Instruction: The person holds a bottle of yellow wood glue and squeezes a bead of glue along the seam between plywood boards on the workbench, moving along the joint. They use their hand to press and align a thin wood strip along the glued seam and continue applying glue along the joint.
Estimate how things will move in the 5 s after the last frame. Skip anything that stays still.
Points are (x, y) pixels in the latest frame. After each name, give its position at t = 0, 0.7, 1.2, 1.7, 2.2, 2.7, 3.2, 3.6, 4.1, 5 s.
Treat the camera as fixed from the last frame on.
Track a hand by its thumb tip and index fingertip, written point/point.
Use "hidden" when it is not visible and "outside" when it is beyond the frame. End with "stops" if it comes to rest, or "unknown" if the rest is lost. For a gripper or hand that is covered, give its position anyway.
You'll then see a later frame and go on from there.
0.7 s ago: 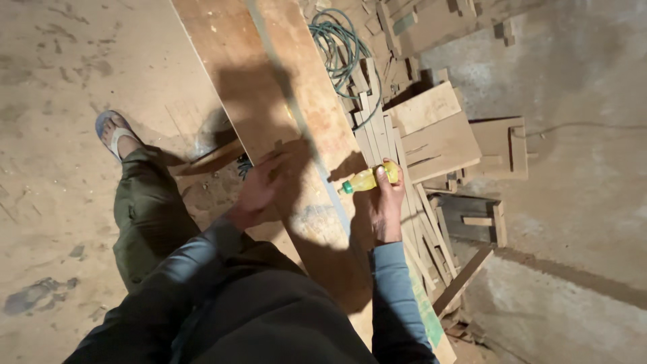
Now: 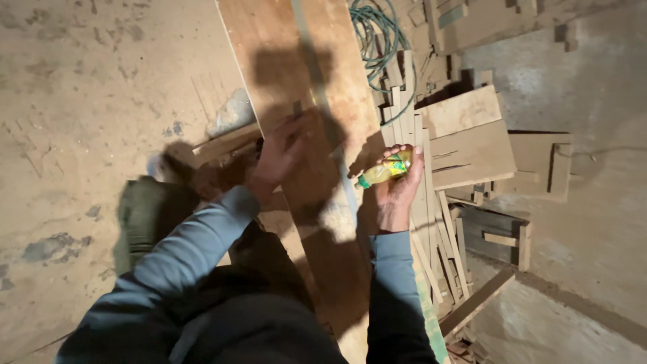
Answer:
yellow glue bottle with green cap: (385, 170) (375, 167) (380, 170) (378, 169) (375, 170) (368, 164) (365, 167) (370, 181) (387, 193) (393, 204)
left hand: (308, 139)/(309, 120) (316, 141)/(309, 120) (319, 144)/(313, 121) (321, 146)/(313, 122) (322, 147)/(314, 123) (321, 146)/(313, 123) (322, 147)/(314, 123) (321, 146)/(313, 122) (319, 148)/(314, 124) (304, 179)/(311, 148)
right hand: (420, 149)/(404, 151) (412, 149)/(391, 153) (415, 153)/(396, 158) (417, 153)/(394, 156) (417, 150)/(390, 160) (413, 147)/(382, 156) (405, 152)/(383, 147) (417, 167)/(388, 172) (439, 196)/(407, 187) (408, 202)/(417, 186)

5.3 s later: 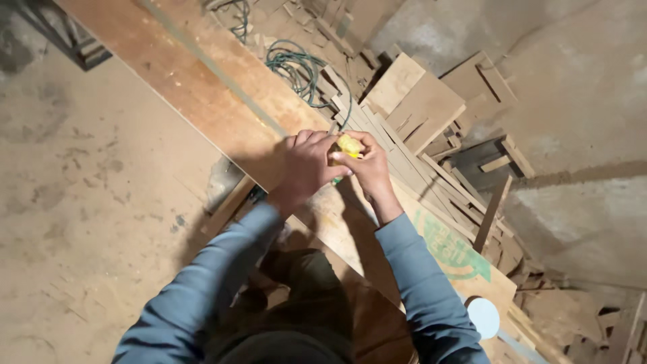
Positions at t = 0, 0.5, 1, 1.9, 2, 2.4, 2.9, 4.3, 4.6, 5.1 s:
yellow glue bottle with green cap: (348, 151) (350, 144) (352, 145) (346, 148) (350, 152) (370, 178) (400, 212) (463, 276) (473, 280) (404, 229)
small gray glue spreader: hidden hidden (348, 125) (337, 134) (341, 138) hidden hidden hidden hidden (402, 203)
left hand: (346, 169)/(335, 139) (350, 163)/(342, 150) (352, 154)/(344, 143) (349, 158)/(342, 154) (352, 164)/(345, 159) (370, 187)/(367, 171) (395, 217)/(393, 207) (462, 283)/(457, 270) (466, 283)/(466, 267) (405, 245)/(403, 228)
right hand: (337, 154)/(344, 134) (348, 152)/(345, 133) (360, 158)/(356, 135) (348, 170)/(343, 159) (351, 174)/(347, 163) (375, 197)/(371, 184) (397, 229)/(408, 224) (452, 286)/(461, 279) (471, 300)/(487, 282) (416, 225)/(415, 224)

